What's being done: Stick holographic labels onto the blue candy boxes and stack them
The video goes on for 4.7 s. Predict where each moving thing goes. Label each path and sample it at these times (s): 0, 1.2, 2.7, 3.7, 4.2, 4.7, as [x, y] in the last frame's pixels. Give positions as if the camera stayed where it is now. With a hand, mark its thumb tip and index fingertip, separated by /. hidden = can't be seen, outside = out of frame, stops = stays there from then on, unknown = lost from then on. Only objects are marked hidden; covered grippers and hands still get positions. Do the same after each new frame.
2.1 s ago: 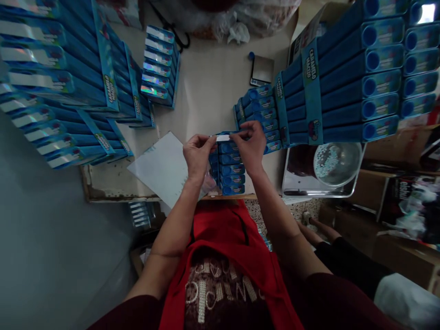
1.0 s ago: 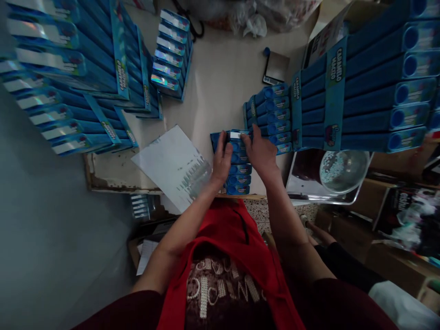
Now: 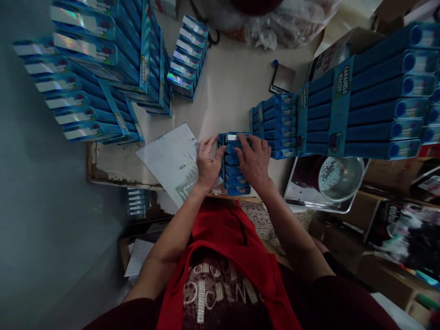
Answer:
holographic label sheet: [176, 165] [184, 178] [183, 175] [176, 167] stops
holographic label strip: hidden hidden hidden [208, 177] [232, 150] [231, 149]
left hand: [225, 144]/[221, 135] [169, 152]/[163, 151] unknown
right hand: [236, 148]/[238, 135] [170, 152]/[164, 147] [168, 167]/[165, 163] [210, 179]/[214, 181] [241, 144]/[241, 149] [239, 143]/[240, 149]

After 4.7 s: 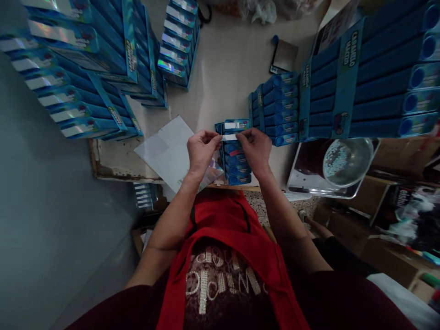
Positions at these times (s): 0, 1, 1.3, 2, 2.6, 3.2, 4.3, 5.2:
holographic label sheet: [176, 157] [176, 157] [176, 157] [176, 157] [176, 157] [183, 168] [176, 169] [176, 168]
holographic label strip: [236, 152] [244, 158] [231, 156] [232, 149] stops
holographic label strip: hidden hidden hidden hidden hidden hidden [180, 167] [230, 164]
holographic label strip: hidden hidden hidden hidden hidden hidden [182, 184] [238, 184]
left hand: [222, 135]/[219, 137] [238, 157]/[235, 154] [231, 155]/[223, 160] [225, 148]/[220, 153] [191, 142]/[187, 138] [163, 149]/[160, 148] [159, 143]/[159, 144] [226, 164]/[221, 167]
right hand: [237, 131]/[239, 138] [245, 132]/[250, 135] [236, 147]/[247, 139] [240, 143]/[248, 138] [252, 144]/[264, 135] [180, 154]/[175, 150] [177, 170]/[180, 171] [238, 161]/[239, 164]

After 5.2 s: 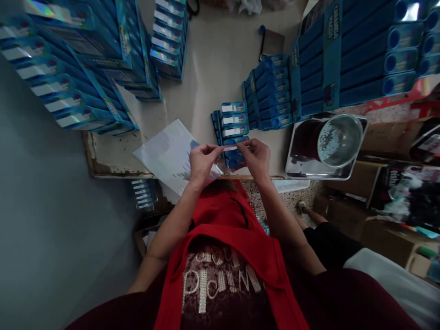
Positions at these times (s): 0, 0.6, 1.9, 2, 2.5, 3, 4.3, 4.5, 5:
holographic label sheet: [175, 159] [175, 159] [175, 159] [175, 159] [175, 159] [175, 159] [181, 167] [181, 164] [180, 162]
holographic label strip: [239, 166] hidden [232, 158] [231, 156] stops
left hand: [226, 146]/[221, 151] [228, 143]/[222, 147] [226, 160]/[222, 165] [225, 158]/[221, 163] [227, 154]/[222, 159] [212, 146]/[207, 148] [164, 144]/[163, 149] [162, 142]/[162, 147] [169, 148]/[185, 153]
right hand: [237, 142]/[238, 148] [238, 141]/[245, 143] [239, 151]/[247, 146] [239, 151]/[247, 145] [240, 150]/[248, 144] [248, 151]/[253, 143] [180, 150]/[170, 140] [182, 156]/[177, 151] [188, 164]/[194, 165]

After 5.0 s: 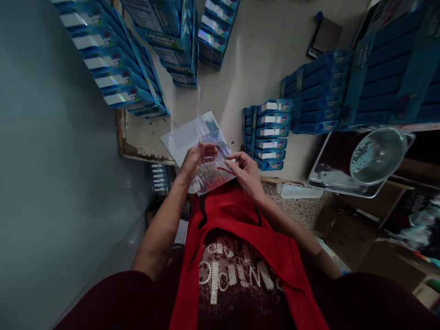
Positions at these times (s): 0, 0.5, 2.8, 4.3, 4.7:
pack of six blue candy boxes: [272, 136] [272, 136] outside outside outside
holographic label strip: [222, 152] [250, 171] hidden hidden hidden
holographic label strip: [224, 170] [253, 196] [286, 117] [253, 110] [252, 110]
left hand: [205, 140]/[214, 146] [243, 167]/[236, 170] outside [251, 105]/[242, 114] [249, 106]/[242, 114]
right hand: [224, 160]/[227, 161] [259, 172]/[257, 175] [283, 80]/[267, 93] [260, 108]/[265, 99] [260, 108]/[265, 99]

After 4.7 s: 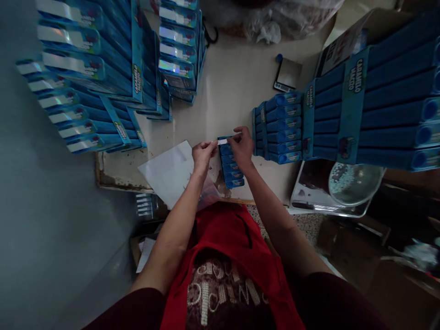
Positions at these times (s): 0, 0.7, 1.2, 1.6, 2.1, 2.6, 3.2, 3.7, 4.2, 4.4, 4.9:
holographic label sheet: [178, 178] [178, 178] [188, 184] [185, 184] [184, 184] [181, 177] [171, 176] stops
holographic label strip: hidden hidden hidden hidden hidden [188, 168] [218, 162] [223, 151] stops
holographic label strip: hidden hidden hidden hidden hidden hidden [228, 181] [232, 165] [236, 160] [237, 160] [229, 163]
left hand: [219, 138]/[214, 145] [201, 142]/[198, 141] [180, 150]/[180, 152] [177, 152]/[178, 155] [180, 153]/[182, 154] [178, 145]/[176, 144] [215, 161]/[211, 162] [220, 149]/[215, 153] [221, 149]/[215, 154] [219, 147]/[212, 154] [223, 163]/[221, 165]
right hand: [229, 139]/[233, 131] [240, 137]/[243, 133] [189, 153]/[182, 144] [190, 161]/[185, 156] [188, 160]/[183, 150] [195, 169]/[197, 170] [223, 160]/[226, 163] [229, 147]/[231, 151] [230, 147]/[242, 148] [232, 144]/[239, 147] [231, 145]/[236, 148]

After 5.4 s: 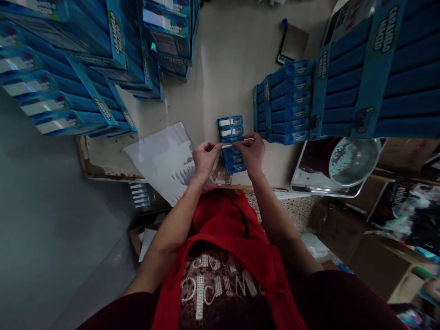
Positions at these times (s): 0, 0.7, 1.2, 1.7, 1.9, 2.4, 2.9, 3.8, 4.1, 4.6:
holographic label sheet: [167, 162] [167, 162] [167, 162] [172, 167] [173, 168] [180, 172] [185, 189] [206, 177] [202, 187] [215, 185]
left hand: [222, 143]/[219, 150] [222, 143]/[219, 147] [219, 143]/[215, 143] [145, 179]/[136, 183] [150, 171]/[133, 173] [153, 167]/[147, 170] [162, 188]/[152, 177] [180, 170]/[173, 174] [193, 170]/[191, 172] [177, 170]/[168, 170]
right hand: [234, 140]/[244, 138] [233, 138]/[242, 138] [237, 138]/[243, 137] [200, 168]/[201, 160] [193, 154]/[194, 141] [197, 155]/[196, 143] [216, 179]/[211, 161] [220, 163]/[216, 154] [199, 164]/[199, 171] [230, 149]/[237, 149]

